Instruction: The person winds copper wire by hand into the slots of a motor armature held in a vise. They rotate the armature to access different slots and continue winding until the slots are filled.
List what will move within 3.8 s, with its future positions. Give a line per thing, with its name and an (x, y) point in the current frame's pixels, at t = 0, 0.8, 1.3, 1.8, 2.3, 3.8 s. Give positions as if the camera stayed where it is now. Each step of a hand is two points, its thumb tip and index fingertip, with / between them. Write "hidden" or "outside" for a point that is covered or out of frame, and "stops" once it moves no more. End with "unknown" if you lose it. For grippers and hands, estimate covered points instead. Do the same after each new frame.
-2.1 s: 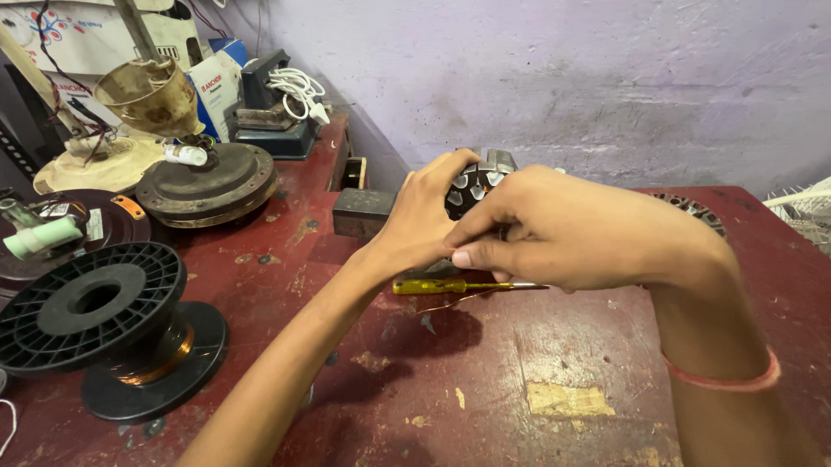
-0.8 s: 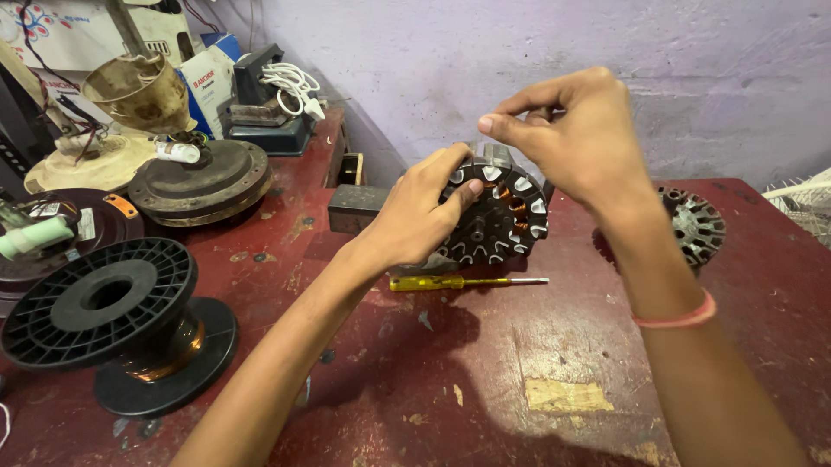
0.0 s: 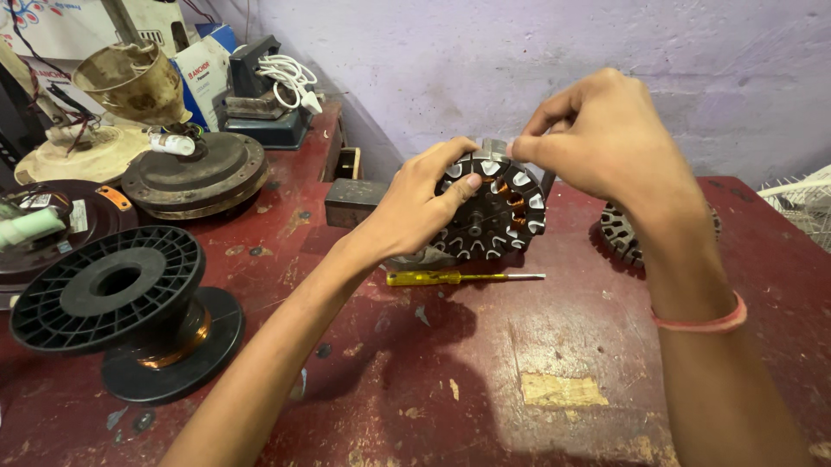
black spool of copper wire: (136, 315) (136, 315) (136, 315) (162, 308) (305, 299) (236, 323)
thin copper wire strand: (508, 154) (477, 214) (466, 220) (470, 224) hidden hidden
left hand: (478, 178)/(475, 152) (469, 197)/(434, 127) (421, 158)/(397, 127) (206, 229)/(172, 215) (242, 234)/(249, 256) (216, 216)/(225, 260)
right hand: (525, 146)/(532, 139) (482, 216)/(513, 224) (470, 225)/(493, 229) (483, 225)/(498, 224) (459, 194)/(505, 145) (533, 278)/(548, 311)

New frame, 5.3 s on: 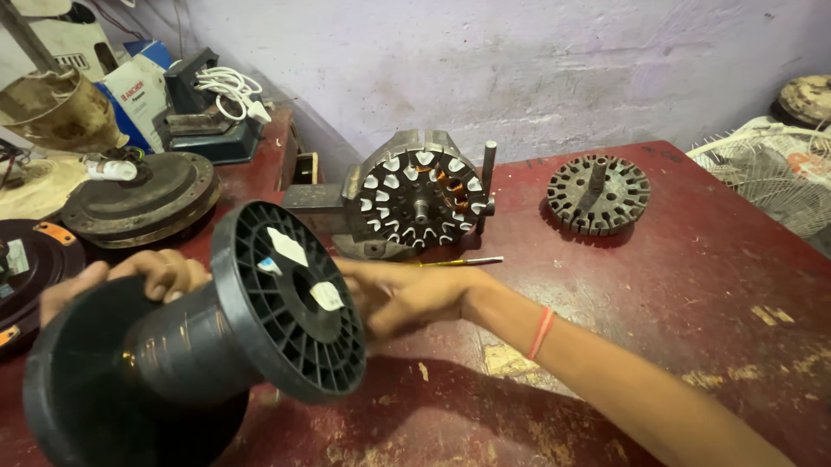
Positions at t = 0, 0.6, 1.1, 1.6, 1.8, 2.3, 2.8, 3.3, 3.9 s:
black spool of copper wire: (195, 340) (216, 333) (242, 410) (190, 331) (122, 324) (91, 323) (183, 334) (216, 363) (220, 390)
left hand: (91, 267)/(148, 303) (135, 259)/(168, 299) (189, 290)/(219, 325) (101, 267)/(131, 302) (20, 277)/(65, 314) outside/(27, 317) (83, 265)/(128, 298) (157, 278)/(179, 312) (150, 281)/(174, 324)
right hand: (366, 341)/(302, 280) (390, 313)/(344, 282) (371, 243)/(403, 262) (510, 82)/(570, 143) (502, 163)/(523, 194) (644, 114)/(675, 92) (430, 265)/(400, 157) (370, 412)/(312, 373) (415, 147)/(428, 195)

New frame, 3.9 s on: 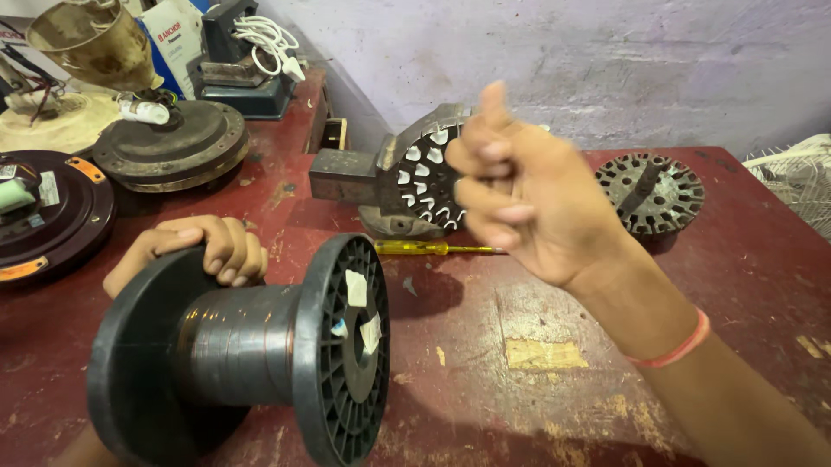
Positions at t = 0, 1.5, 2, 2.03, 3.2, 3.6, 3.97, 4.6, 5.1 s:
black spool of copper wire: (243, 348) (263, 303) (337, 263) (341, 261) (332, 226) (304, 219) (275, 267) (256, 240) (272, 246)
left hand: (183, 228)/(202, 276) (202, 223)/(220, 251) (263, 196)/(278, 219) (262, 187)/(277, 210) (252, 133)/(270, 169) (228, 124)/(243, 156) (251, 142)/(252, 186) (216, 115)/(215, 163) (232, 125)/(231, 169)
right hand: (483, 116)/(487, 171) (455, 288)/(461, 276) (561, 178)/(603, 178) (567, 183)/(608, 179) (483, 320)/(462, 229) (383, 325)/(384, 306) (404, 220)/(430, 253) (519, 257)/(482, 199) (526, 273)/(459, 240)

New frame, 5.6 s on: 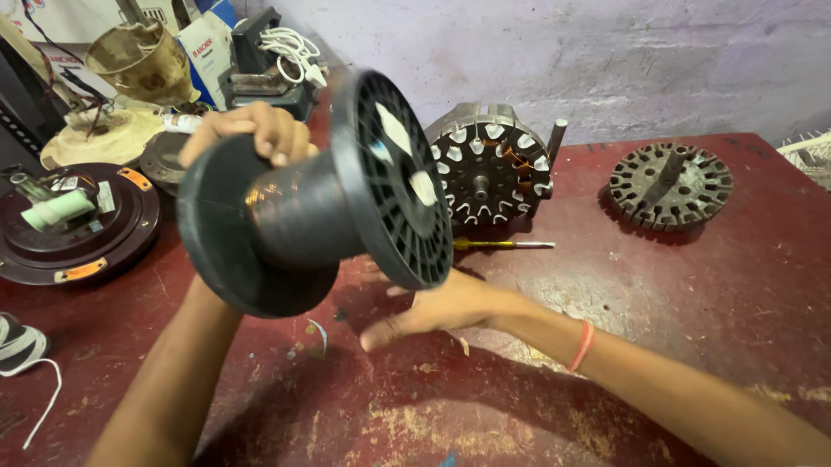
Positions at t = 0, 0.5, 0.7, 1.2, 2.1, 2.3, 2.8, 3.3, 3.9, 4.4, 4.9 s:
black spool of copper wire: (316, 205) (314, 248) (332, 223) (249, 205) (125, 276) (91, 327) (120, 335) stops
thin copper wire strand: hidden hidden hidden hidden hidden hidden hidden hidden (549, 143) (568, 195) (563, 197)
left hand: (243, 117)/(256, 162) (281, 131)/(285, 167) (272, 132)/(283, 160) (193, 123)/(207, 162) (94, 174)/(87, 200) (106, 219)/(105, 230) (163, 189)/(142, 183) (537, 131)/(531, 25) (503, 164)/(511, 121) (495, 177)/(521, 143) (493, 193)/(513, 190)
right hand: (381, 343)/(372, 257) (522, 107)/(490, 136) (532, 81)/(523, 155) (655, 79)/(660, 79) (685, 78)/(663, 88) (670, 96)/(643, 109) (616, 245)/(567, 242) (532, 174)/(513, 76) (569, 145)/(572, 126) (595, 199)/(591, 190) (595, 197)/(601, 188)

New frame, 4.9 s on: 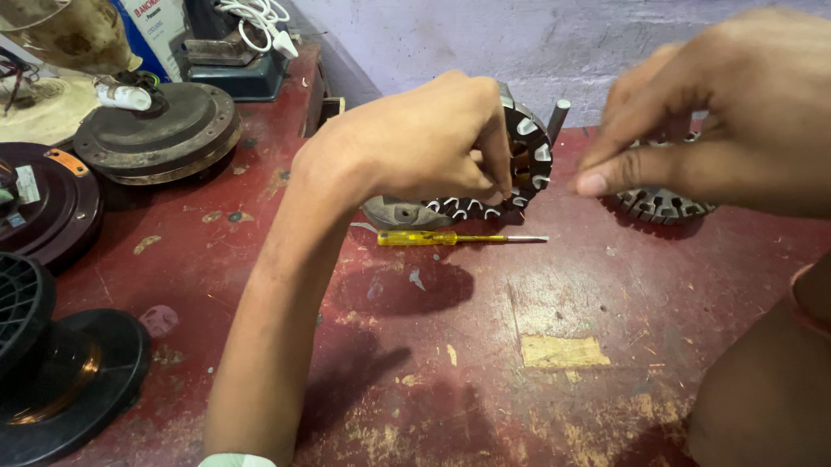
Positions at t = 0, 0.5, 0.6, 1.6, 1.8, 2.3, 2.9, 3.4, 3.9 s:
thin copper wire strand: (561, 189) (519, 142) (512, 124) (489, 67) (488, 62) (468, 58) (490, 90) (510, 74) (534, 59)
left hand: (482, 185)/(504, 181) (483, 173)/(490, 161) (478, 164)/(475, 154) (466, 130)/(446, 119) (464, 127)/(447, 119) (467, 123)/(448, 120) (492, 115)/(459, 86) (487, 124)/(466, 104) (490, 130)/(472, 108)
right hand: (598, 191)/(604, 179) (534, 131)/(546, 132) (537, 111)/(540, 114) (507, 57)/(534, 39) (504, 51)/(532, 33) (483, 46)/(493, 42) (507, 76)/(513, 75) (529, 66)/(537, 59) (554, 55)/(566, 46)

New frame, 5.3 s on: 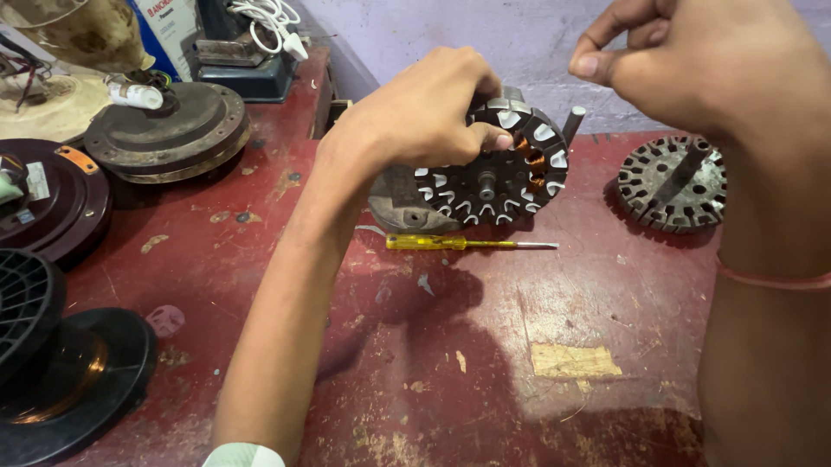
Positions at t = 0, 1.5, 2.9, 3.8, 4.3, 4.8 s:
thin copper wire strand: (565, 74) (519, 184) (486, 103) (499, 87) (503, 91) (509, 97)
left hand: (508, 142)/(487, 101) (501, 151)/(499, 96) (478, 136)/(461, 112) (484, 133)/(479, 99) (488, 137)/(479, 102) (500, 133)/(491, 98)
right hand: (589, 64)/(593, 51) (556, 204)/(536, 202) (509, 80)/(498, 60) (510, 77)/(502, 56) (503, 85)/(499, 80) (528, 91)/(530, 87)

